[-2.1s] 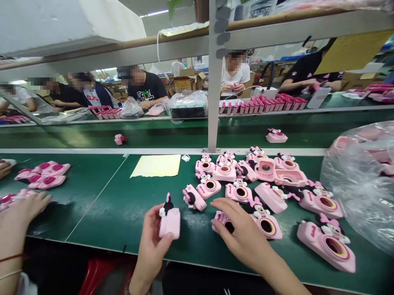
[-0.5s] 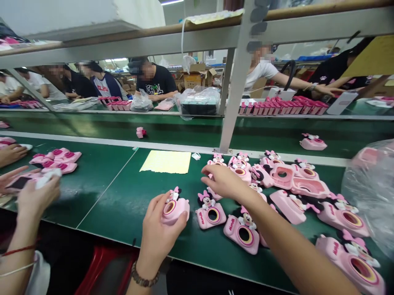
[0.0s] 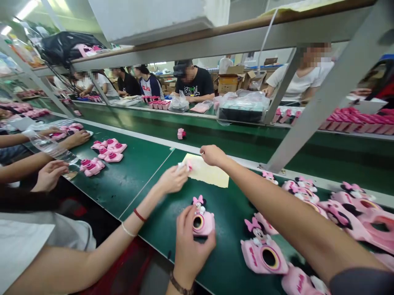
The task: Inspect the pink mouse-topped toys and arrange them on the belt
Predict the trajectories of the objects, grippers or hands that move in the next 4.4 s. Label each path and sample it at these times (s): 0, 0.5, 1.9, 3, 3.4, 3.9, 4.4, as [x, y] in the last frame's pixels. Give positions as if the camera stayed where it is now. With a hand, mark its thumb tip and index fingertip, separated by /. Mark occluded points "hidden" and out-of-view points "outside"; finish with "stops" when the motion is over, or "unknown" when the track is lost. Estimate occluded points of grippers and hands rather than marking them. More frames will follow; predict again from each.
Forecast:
pink mouse-topped camera case: [202, 221] [200, 214] [222, 245] [222, 250] [225, 252] [239, 270] outside
left hand: [208, 231]/[198, 207] [190, 203]/[192, 189] [233, 261]/[227, 234] [235, 264]/[223, 230] [238, 268]/[223, 231] [260, 287]/[226, 227] outside/[343, 269]
right hand: [198, 156]/[200, 153] [170, 134]/[174, 135] [237, 231]/[225, 231] [237, 229]/[227, 225] [244, 231]/[234, 230] [244, 219]/[243, 216] outside/[372, 294]

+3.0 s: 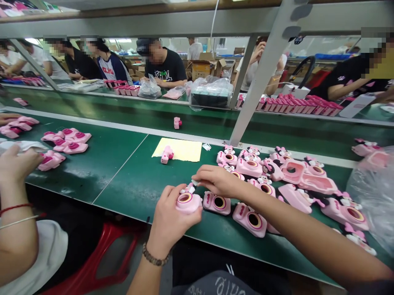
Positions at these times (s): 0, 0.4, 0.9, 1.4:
pink mouse-topped camera case: [188, 201] [189, 201] [195, 204] [256, 212]
left hand: [196, 207]/[188, 187] [197, 208]/[187, 186] [207, 209]/[186, 180] [265, 225]/[247, 181]
right hand: [199, 185]/[192, 185] [204, 185]/[197, 186] [207, 180]/[207, 179] [268, 197]/[261, 191]

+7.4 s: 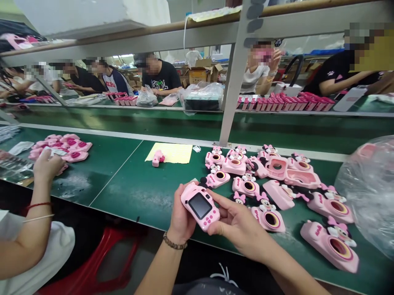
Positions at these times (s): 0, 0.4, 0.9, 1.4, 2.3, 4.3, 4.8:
pink mouse-topped camera case: [191, 195] [195, 195] [208, 197] [220, 200] [228, 183] hidden [258, 134]
small pink toy camera: [202, 208] [201, 206] [198, 212] [205, 210] [211, 192] hidden hidden
pink mouse-topped camera case: [239, 202] [239, 202] [239, 202] [239, 202] hidden [234, 212] [211, 204]
left hand: [183, 184]/[197, 184] [186, 182]/[198, 184] [186, 182]/[199, 183] [215, 233]/[200, 187] [219, 207]/[201, 171] [226, 219]/[223, 204] [213, 212]/[221, 194]
right hand: [207, 230]/[201, 188] [208, 227]/[199, 191] [208, 224]/[216, 193] [215, 219]/[223, 210] [225, 192]/[230, 190] unknown

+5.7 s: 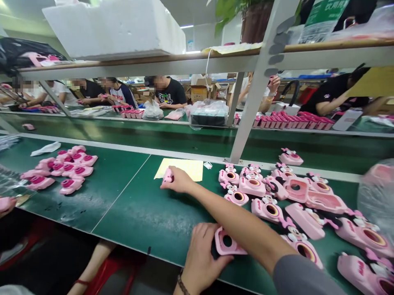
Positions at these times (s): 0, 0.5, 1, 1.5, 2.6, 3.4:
small pink toy camera: [167, 176] [258, 246] [252, 260] [245, 249] [242, 237] [251, 246]
pink mouse-topped camera case: [230, 242] [240, 242] [246, 243] [248, 240] [247, 228] [256, 236]
left hand: [233, 258]/[224, 230] [250, 264]/[244, 237] [241, 262]/[245, 238] [258, 283]/[244, 234] [253, 251]/[244, 220] [258, 260]/[253, 226]
right hand: [164, 188]/[168, 172] [276, 281]/[253, 227] [263, 281]/[249, 250] [257, 259]/[248, 233] [259, 238]/[256, 233] [266, 261]/[260, 230]

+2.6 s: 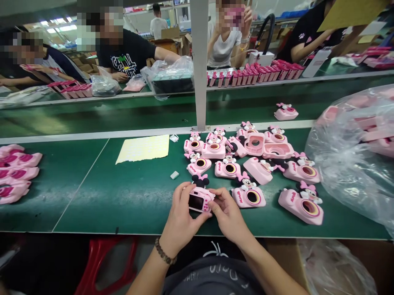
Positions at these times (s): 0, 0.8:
small pink toy camera: [199, 201] [207, 206]
pink mouse-topped camera case: [201, 193] [208, 199]
left hand: [205, 211]/[196, 187] [208, 217]/[205, 191]
right hand: [209, 200]/[210, 195] [215, 217]/[211, 193]

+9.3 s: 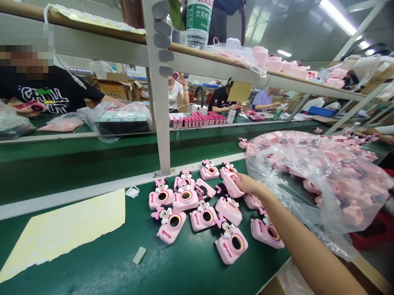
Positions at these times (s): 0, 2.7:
pink mouse-topped camera case: [232, 184] [210, 212]
pink mouse-topped camera case: [231, 243] [204, 274]
right hand: [231, 184]/[228, 176] [198, 278]/[170, 246]

